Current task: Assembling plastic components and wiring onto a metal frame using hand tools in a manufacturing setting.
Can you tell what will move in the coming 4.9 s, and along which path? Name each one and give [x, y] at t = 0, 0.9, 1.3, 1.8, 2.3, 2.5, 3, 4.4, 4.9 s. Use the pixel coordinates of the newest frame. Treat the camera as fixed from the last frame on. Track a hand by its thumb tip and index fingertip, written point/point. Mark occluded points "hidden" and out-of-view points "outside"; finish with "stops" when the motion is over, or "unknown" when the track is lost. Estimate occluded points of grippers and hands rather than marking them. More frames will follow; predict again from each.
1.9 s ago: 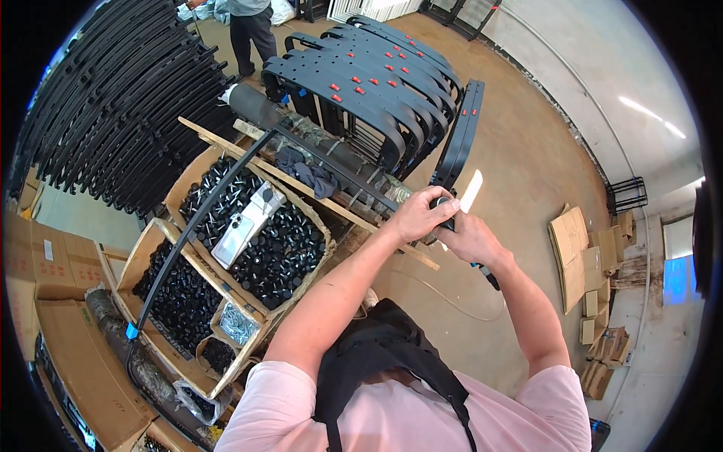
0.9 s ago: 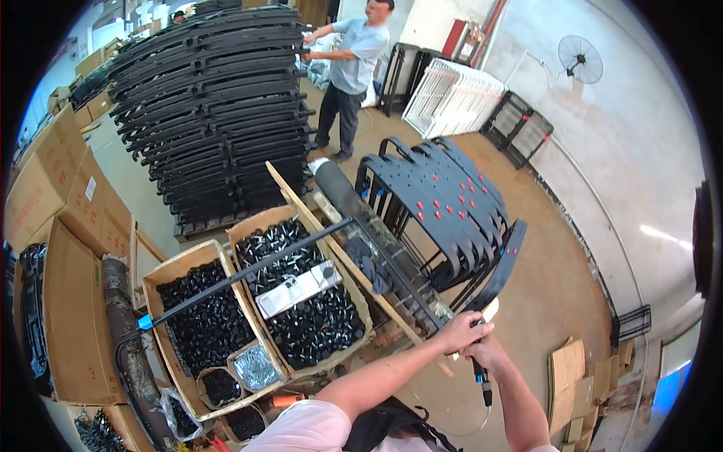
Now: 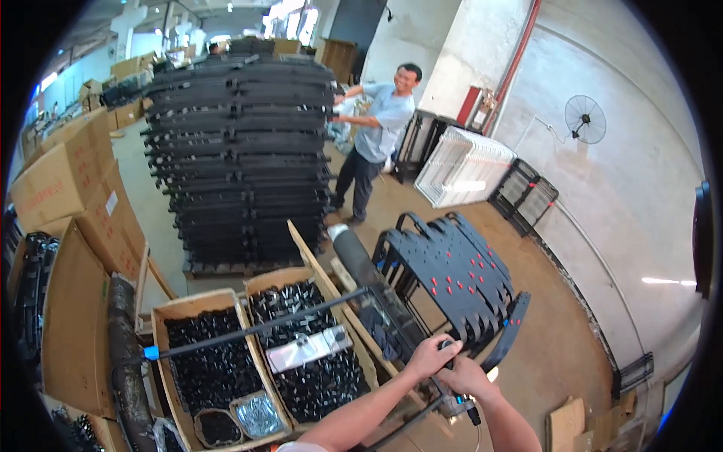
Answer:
black pneumatic drill: [454, 371] [395, 268] [394, 270] [397, 274] [400, 272] [394, 268] [311, 300] [269, 312] [282, 319]
left hand: [460, 346]/[454, 348] [393, 241]/[393, 251] [393, 243]/[394, 253] [396, 249]/[394, 258] [402, 246]/[400, 253] [396, 243]/[393, 250] [303, 269]/[306, 277] [260, 287]/[265, 293] [273, 292]/[279, 298]
right hand: [435, 375]/[445, 379] [390, 272]/[393, 278] [390, 274]/[396, 280] [386, 279]/[391, 286] [394, 277]/[394, 277] [389, 274]/[388, 274] [299, 305]/[311, 311] [264, 324]/[270, 326] [277, 329]/[289, 325]

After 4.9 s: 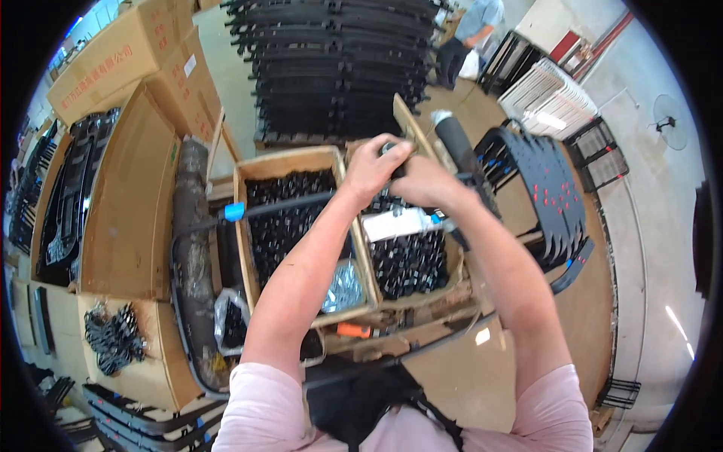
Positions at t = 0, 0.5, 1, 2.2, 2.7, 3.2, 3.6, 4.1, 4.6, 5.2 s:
black pneumatic drill: [407, 177] [448, 361] [436, 366] [429, 374] [423, 373] [430, 374] [421, 376] [281, 303] [260, 279] [256, 275]
left hand: [408, 146]/[408, 155] [448, 346]/[452, 346] [436, 353]/[440, 351] [426, 368]/[429, 363] [421, 360]/[425, 360] [430, 361]/[434, 361] [414, 360]/[409, 366] [272, 285]/[271, 294] [248, 257]/[249, 270] [246, 256]/[245, 268]
right hand: [400, 187]/[406, 186] [442, 372]/[453, 362] [433, 377]/[439, 369] [429, 384]/[433, 367] [427, 387]/[427, 377] [430, 388]/[433, 377] [422, 393]/[425, 354] [292, 324]/[282, 290] [265, 298]/[260, 261] [258, 294]/[257, 258]

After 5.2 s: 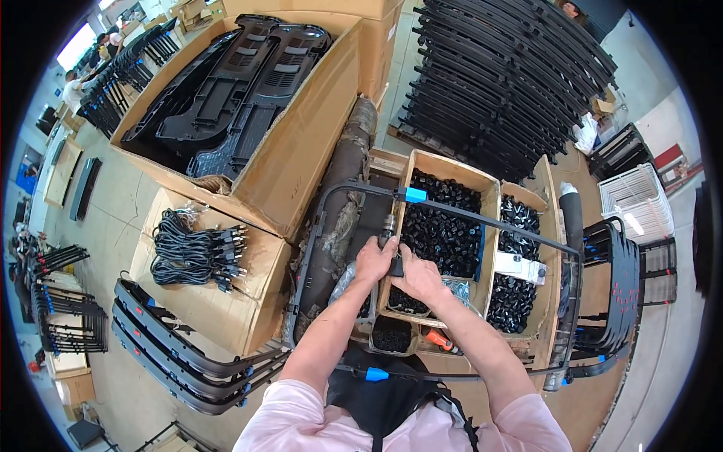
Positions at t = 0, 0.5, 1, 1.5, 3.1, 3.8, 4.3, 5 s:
left hand: [396, 239]/[381, 247] [397, 236]/[378, 242] [398, 232]/[377, 236] [397, 238]/[376, 241] [411, 244]/[388, 244] [413, 240]/[390, 238] [414, 237]/[391, 235] [415, 243]/[392, 240]
right hand: [390, 278]/[404, 246] [390, 275]/[406, 237] [390, 272]/[399, 248] [390, 277]/[398, 253] [408, 283]/[418, 251] [406, 278]/[420, 242] [407, 276]/[412, 251] [406, 282]/[412, 257]

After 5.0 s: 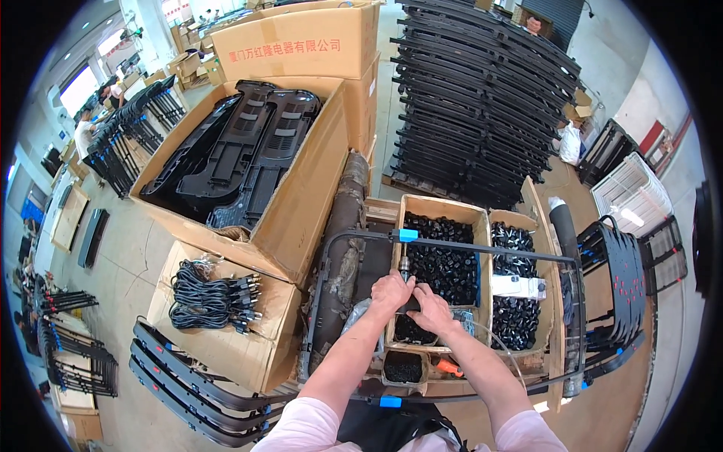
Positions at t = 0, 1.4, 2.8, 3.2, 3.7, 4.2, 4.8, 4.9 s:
black pneumatic drill: [408, 294] [376, 441] [373, 428] [370, 428] [367, 432] [374, 439] [379, 432] [379, 432]
left hand: [414, 278]/[393, 279] [375, 425]/[369, 426] [372, 410]/[363, 411] [373, 410]/[363, 408] [368, 413]/[359, 411] [375, 419]/[368, 420] [381, 413]/[371, 414] [382, 413]/[371, 413]
right hand: [410, 315]/[412, 291] outside/[384, 431] [375, 445]/[386, 418] [373, 442]/[378, 428] [371, 446]/[376, 432] [379, 451]/[384, 436] [384, 445]/[394, 425] [384, 444]/[395, 422]

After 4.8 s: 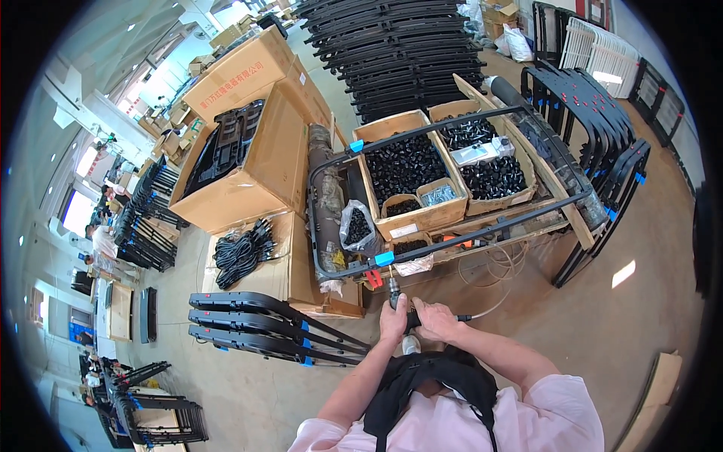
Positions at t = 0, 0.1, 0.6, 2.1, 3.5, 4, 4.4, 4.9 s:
black pneumatic drill: [408, 316] [408, 315] [406, 310] [515, 253] hidden [536, 215] stops
black round-headed screw foot: hidden hidden hidden [485, 199] [509, 107] [514, 108] [508, 107] [515, 109]
black round-headed screw foot: hidden hidden hidden hidden [501, 186] [558, 197] [583, 205] [586, 205]
left hand: [402, 295]/[399, 305] [403, 294]/[399, 304] [401, 289]/[394, 298] [492, 199]/[489, 203] [512, 110]/[510, 106] [514, 111]/[519, 106] [511, 110]/[513, 103] [517, 110]/[520, 108]
right hand: [419, 329]/[419, 303] [418, 328]/[418, 300] [415, 324]/[413, 300] [525, 260]/[532, 246] [502, 186]/[500, 186] [556, 200]/[554, 192] [583, 210]/[586, 204] [587, 212]/[588, 202]

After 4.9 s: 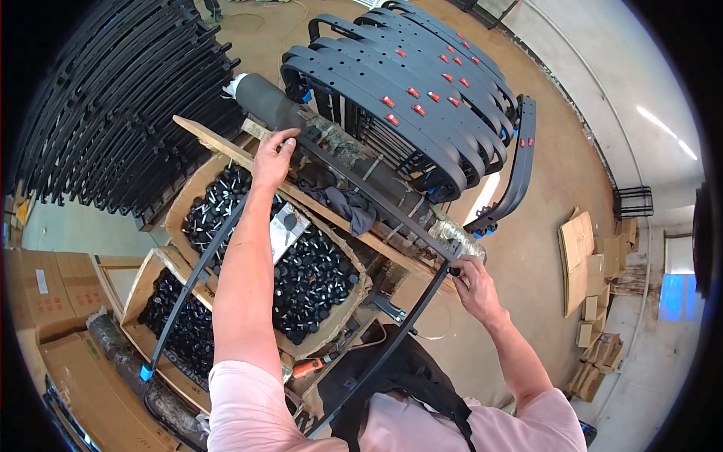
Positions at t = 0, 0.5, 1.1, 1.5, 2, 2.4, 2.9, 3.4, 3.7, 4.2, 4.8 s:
black round-headed screw foot: [289, 139] [291, 138] [297, 138] [298, 137] [294, 135] [306, 135] [295, 140] [301, 139] [296, 140] [292, 143] hidden
left hand: [292, 141]/[296, 131] [295, 139]/[294, 128] [299, 139]/[297, 130] [296, 140]/[295, 129] [294, 136]/[290, 122] [299, 141]/[272, 111] [254, 142]/[229, 135] [304, 149]/[289, 120] [251, 139]/[230, 136] [275, 138]/[254, 144] [309, 145]/[292, 142]
right hand: [458, 281]/[457, 267] [450, 268]/[459, 257] [450, 278]/[469, 268] [462, 280]/[467, 266] [465, 281]/[469, 268] [453, 275]/[472, 278] [448, 274]/[462, 264] [447, 265]/[465, 270] [445, 265]/[463, 270] [446, 264]/[464, 269] [447, 260]/[466, 264]

